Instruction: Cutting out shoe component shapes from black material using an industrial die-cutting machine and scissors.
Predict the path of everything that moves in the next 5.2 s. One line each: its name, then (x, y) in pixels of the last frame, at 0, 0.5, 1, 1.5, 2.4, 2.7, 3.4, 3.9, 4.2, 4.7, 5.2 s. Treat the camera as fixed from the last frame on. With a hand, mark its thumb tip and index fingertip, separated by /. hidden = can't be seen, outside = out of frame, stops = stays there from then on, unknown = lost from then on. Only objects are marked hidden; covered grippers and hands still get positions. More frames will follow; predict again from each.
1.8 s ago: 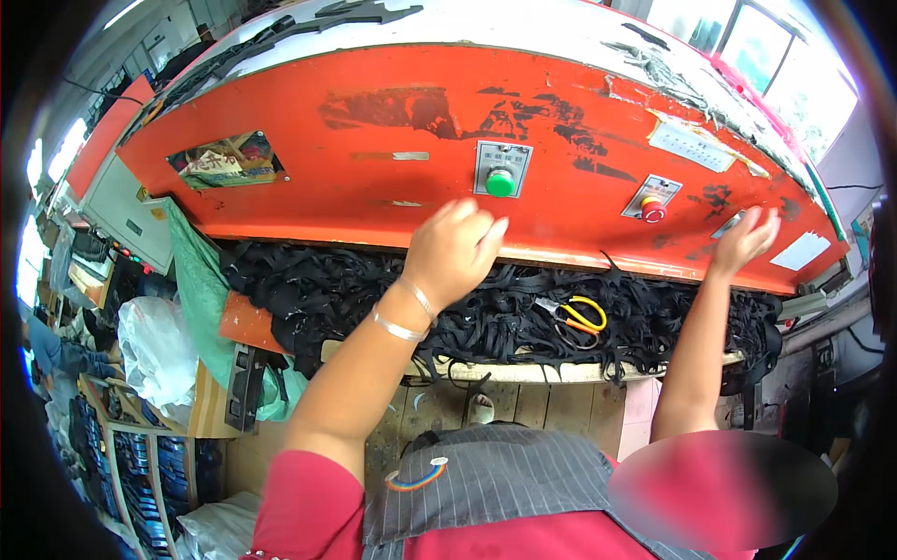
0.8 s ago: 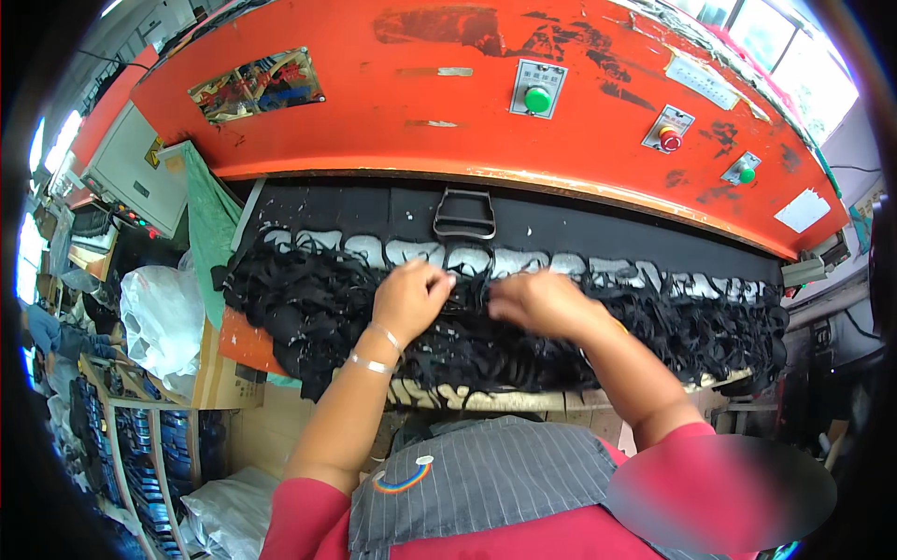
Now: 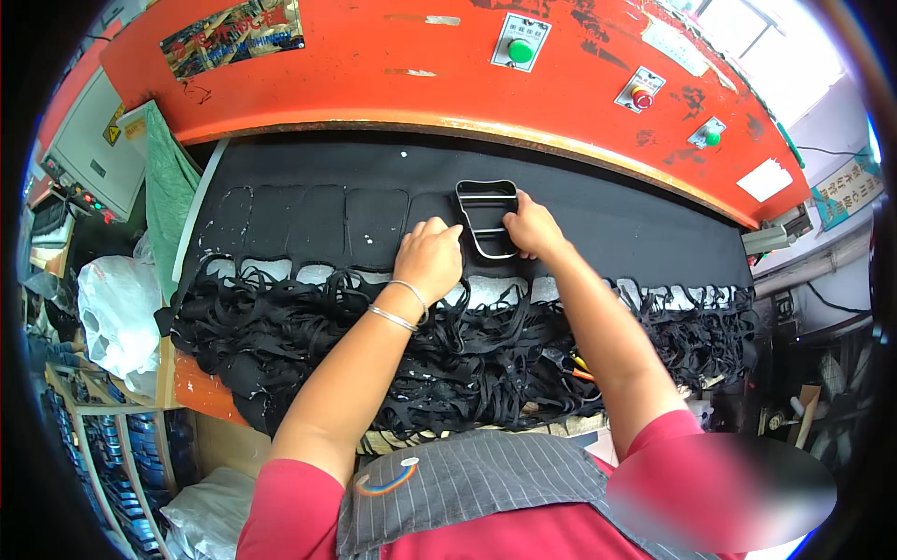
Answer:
metal cutting die: (488, 220) (501, 218) (558, 283) (558, 283) (558, 283) (513, 227) (548, 225) (559, 225) (593, 259) hidden hidden
wooden sliding cutting table covered with black material: (469, 291) (469, 291) (469, 291) (469, 291) (469, 291) (469, 291) (469, 291) (501, 290) (525, 330) (525, 330) (519, 317)
left hand: (456, 247)/(459, 230) (458, 250)/(462, 226) (540, 212)/(544, 193) (598, 308)/(574, 326) (552, 269)/(538, 258) (516, 244)/(499, 233) (495, 265)/(507, 247) (502, 267)/(513, 246) (551, 237)/(553, 221) (615, 312)/(591, 334) (551, 430)/(538, 429)
right hand: (508, 216)/(518, 201) (490, 278)/(510, 231) (784, 238)/(783, 209) (764, 258)/(772, 248) (568, 257)/(557, 245) (475, 202)/(451, 201) (548, 272)/(557, 225) (552, 267)/(564, 231) (772, 242)/(778, 217) (765, 262)/(777, 250) (555, 437)/(569, 424)

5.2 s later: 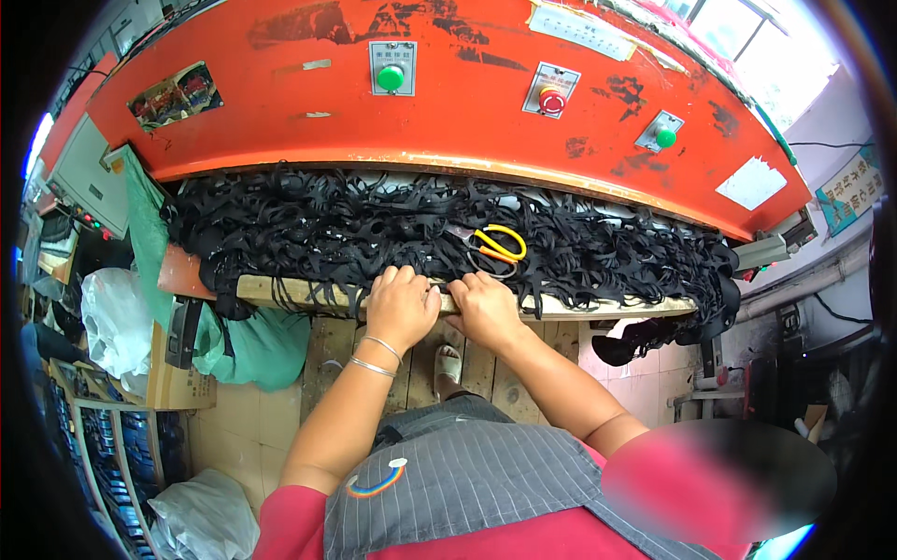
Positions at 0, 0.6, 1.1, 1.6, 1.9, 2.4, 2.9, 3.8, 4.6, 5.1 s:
metal cutting die: hidden (455, 144) (485, 137) (503, 147) (506, 149) (510, 159) (510, 159) (510, 159) (515, 120) (548, 142)
wooden sliding cutting table covered with black material: (455, 252) (451, 251) (451, 251) (451, 251) (461, 248) (467, 265) (467, 265) (486, 243) (514, 185) (514, 185)
left hand: (435, 293)/(425, 294) (443, 170)/(435, 166) (447, 173)/(445, 153) (458, 145)/(442, 135) (456, 148)/(442, 144) (431, 126)/(424, 128) (418, 116)/(401, 136) (483, 290)/(458, 298) (520, 156)/(508, 135) (522, 169)/(527, 157)
right hand: (453, 319)/(460, 298) (457, 154)/(427, 130) (501, 136)/(504, 124) (500, 185)/(513, 157) (503, 184)/(517, 157) (569, 129)/(587, 110) (641, 128)/(661, 120) (549, 279)/(529, 257) (529, 105)/(530, 101) (555, 173)/(561, 151)

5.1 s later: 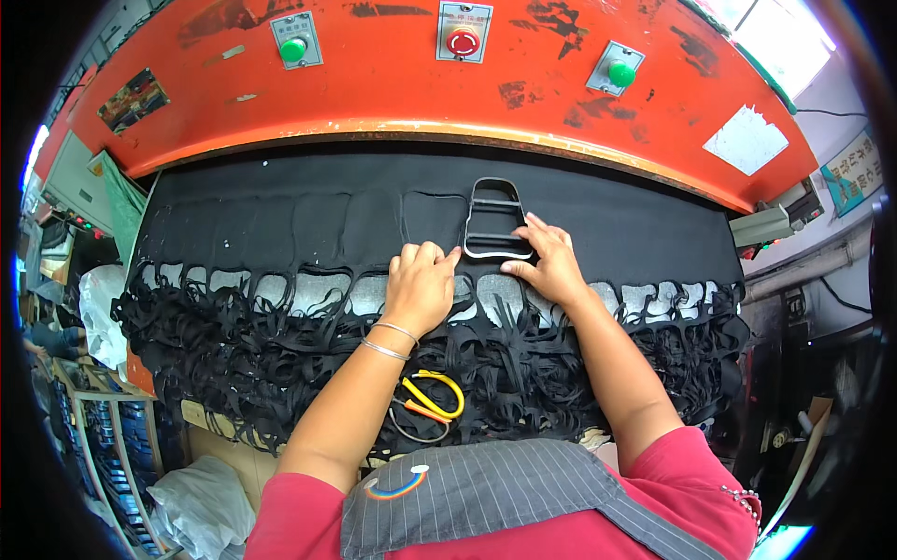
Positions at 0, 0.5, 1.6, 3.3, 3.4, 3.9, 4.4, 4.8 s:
metal cutting die: (496, 220) (491, 231) hidden (548, 228) (547, 231) (560, 249) stops
wooden sliding cutting table covered with black material: (435, 305) (418, 316) (577, 332) (478, 291) (472, 292) (451, 333) (451, 333) (490, 344)
left hand: (450, 274)/(459, 253) (441, 277)/(445, 251) (478, 404)/(468, 405) (502, 249)/(487, 222) (503, 250)/(488, 223) (424, 218)/(418, 207) (206, 215)/(224, 243) (525, 430)/(510, 423)
right hand: (503, 273)/(518, 231) (500, 279)/(515, 236) (485, 419)/(490, 398) (550, 279)/(562, 233) (552, 284)/(563, 237) (583, 275)/(613, 217) (671, 242)/(685, 247) (548, 442)/(564, 413)

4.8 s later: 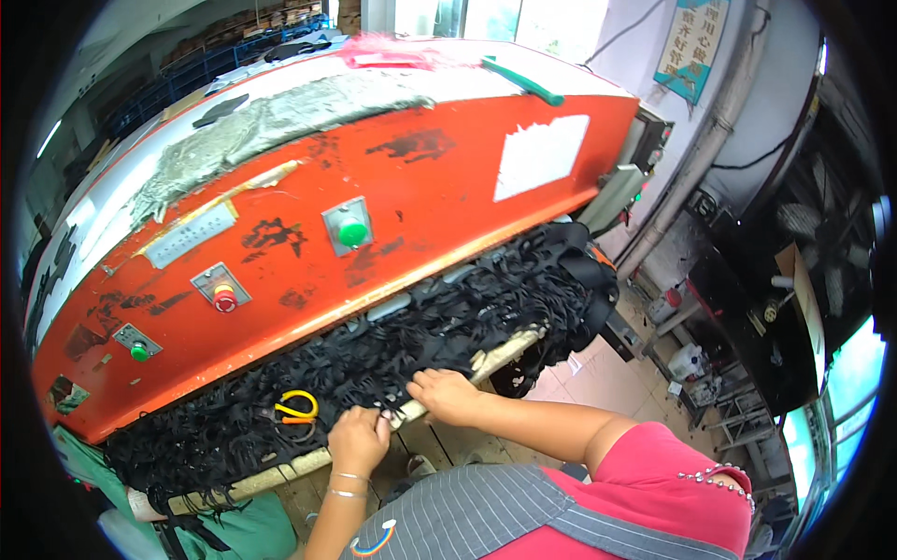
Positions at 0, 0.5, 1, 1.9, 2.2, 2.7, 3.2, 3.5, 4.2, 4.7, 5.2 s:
metal cutting die: (346, 286) (346, 286) (341, 271) (384, 252) (383, 254) hidden hidden hidden (394, 271) (408, 292) (406, 286)
wooden sliding cutting table covered with black material: (378, 381) (370, 364) (352, 329) (352, 329) (345, 338) (343, 386) (343, 386) (346, 391) (382, 358) stops
left hand: (386, 418)/(376, 418) (380, 400)/(371, 421) (350, 279)/(346, 279) (371, 294)/(370, 280) (369, 296)/(366, 281) (108, 340)/(89, 354) (245, 377)/(238, 368) (415, 418)/(401, 416) (411, 312)/(399, 305) (371, 265)/(358, 260) (131, 164)/(119, 145)
right hand: (423, 422)/(417, 394) (443, 414)/(429, 393) (336, 268)/(313, 274) (402, 277)/(401, 254) (401, 282)/(400, 253) (340, 215)/(356, 204) (396, 395)/(415, 366) (450, 419)/(436, 393) (395, 281)/(381, 274) (410, 293)/(382, 285) (402, 299)/(374, 278)

